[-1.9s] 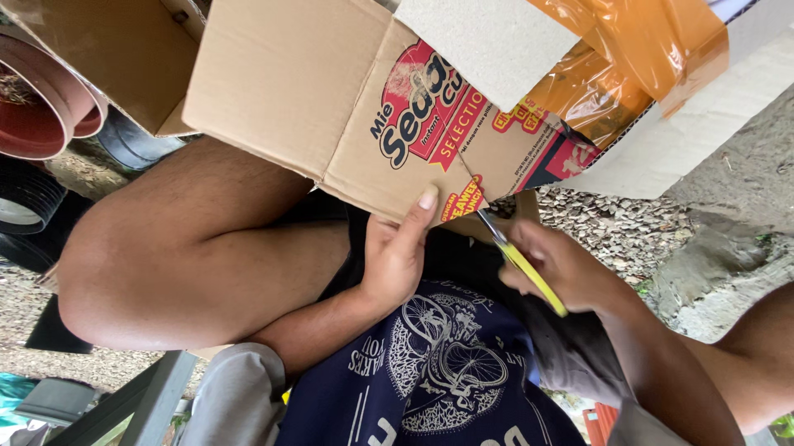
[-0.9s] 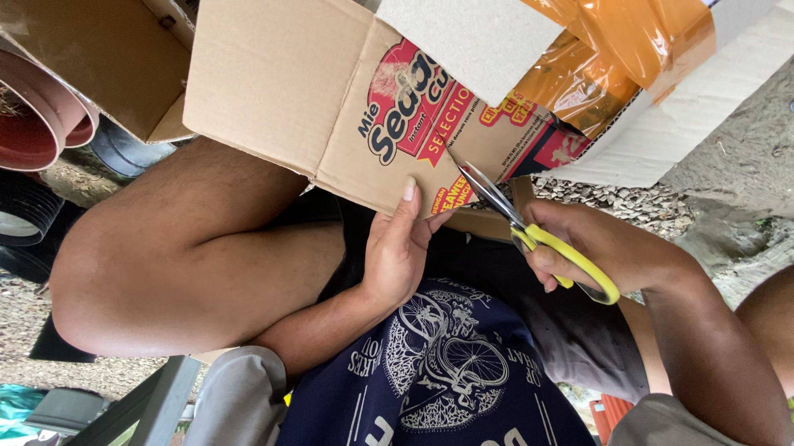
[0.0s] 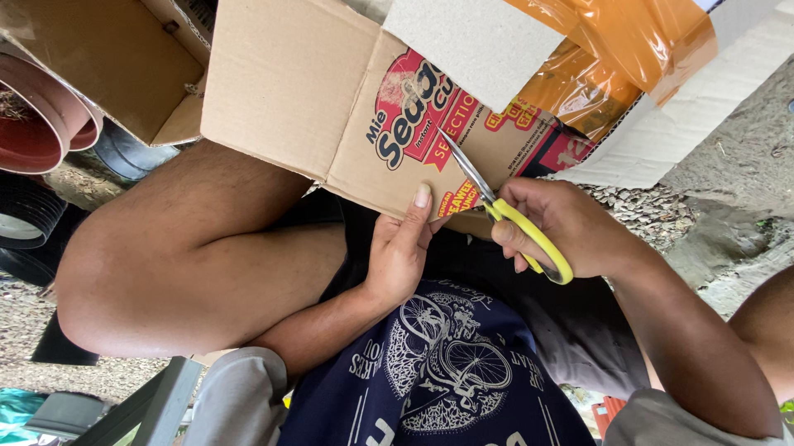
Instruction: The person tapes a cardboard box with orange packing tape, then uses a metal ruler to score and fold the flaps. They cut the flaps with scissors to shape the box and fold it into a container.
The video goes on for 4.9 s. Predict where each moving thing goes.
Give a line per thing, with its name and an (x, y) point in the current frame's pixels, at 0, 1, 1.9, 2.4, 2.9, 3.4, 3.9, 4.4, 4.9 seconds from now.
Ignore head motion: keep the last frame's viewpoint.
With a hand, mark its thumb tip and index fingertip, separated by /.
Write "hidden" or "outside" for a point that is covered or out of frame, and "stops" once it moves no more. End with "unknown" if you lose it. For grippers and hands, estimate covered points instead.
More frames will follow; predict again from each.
yellow-handled scissors: (500, 208) (504, 205) (492, 196) (489, 192) (483, 179) (480, 176) (483, 176) (474, 165) (471, 163)
left hand: (419, 194)/(446, 178) (421, 197)/(445, 176) (421, 194)/(449, 182) (424, 195)/(449, 189) (427, 197)/(449, 187) (429, 197)/(449, 188) (428, 199)/(447, 186) (429, 201)/(448, 188) (424, 197)/(453, 193)
right hand: (490, 230)/(501, 231) (499, 226)/(509, 232) (481, 220)/(497, 218) (475, 215)/(491, 212) (465, 204)/(488, 204) (466, 201)/(486, 204) (476, 200)/(493, 208) (460, 190)/(482, 196) (460, 181)/(465, 195)

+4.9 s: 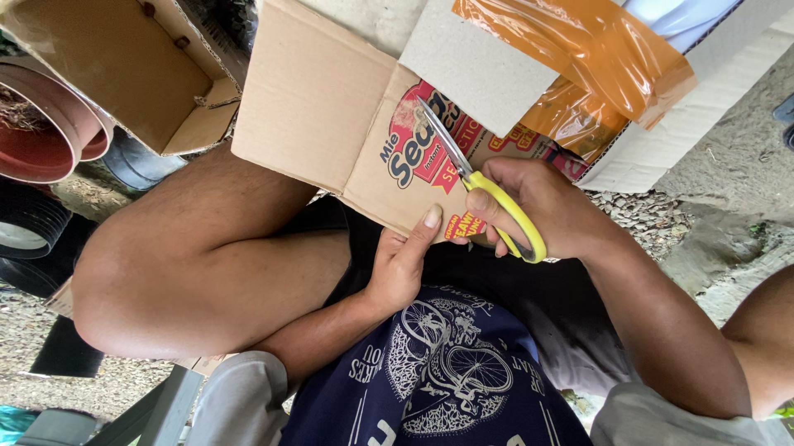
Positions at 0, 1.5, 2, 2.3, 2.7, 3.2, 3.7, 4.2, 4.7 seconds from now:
yellow-handled scissors: (475, 181) (463, 168) (455, 159) (452, 154) (459, 193) (589, 259) (759, 189) (752, 186) (752, 186)
cardboard box with orange tape: (576, 62) (576, 62) (576, 62) (576, 62) (576, 62) (576, 62) (576, 62) outside (484, 163)
cardboard flap piece with Mie Sedaap logo: (351, 129) (352, 127) (350, 133) (349, 132) (313, 187) outside outside stops
left hand: (432, 213)/(459, 208) (429, 218)/(453, 220) (429, 223)/(451, 233) (428, 222)/(451, 235) (401, 250)/(427, 248) outside (446, 80)/outside (415, 56)/(400, 0) unknown
right hand: (466, 198)/(469, 210) (448, 191)/(467, 197) (441, 186)/(453, 186) (434, 177)/(450, 182) (449, 206)/(457, 207) (556, 251)/(576, 243) (659, 161)/(713, 156) (583, 125)/(564, 109) (483, 223)/(472, 201)

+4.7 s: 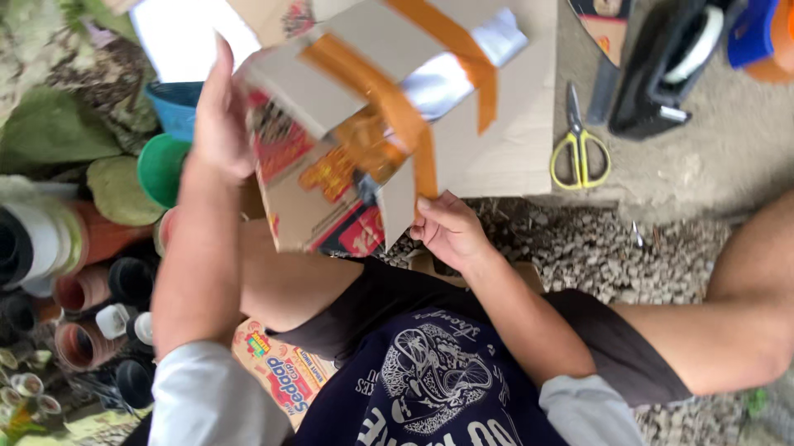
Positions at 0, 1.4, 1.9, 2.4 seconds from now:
cardboard box with orange tape: (378, 124) (496, 9) (528, 23) (509, 53)
left hand: (217, 56)/(284, 49) (385, 48)/outside (438, 137)/outside (439, 133)/outside
right hand: (423, 200)/(413, 189) (531, 100)/(590, 28) (598, 91)/outside (597, 100)/outside

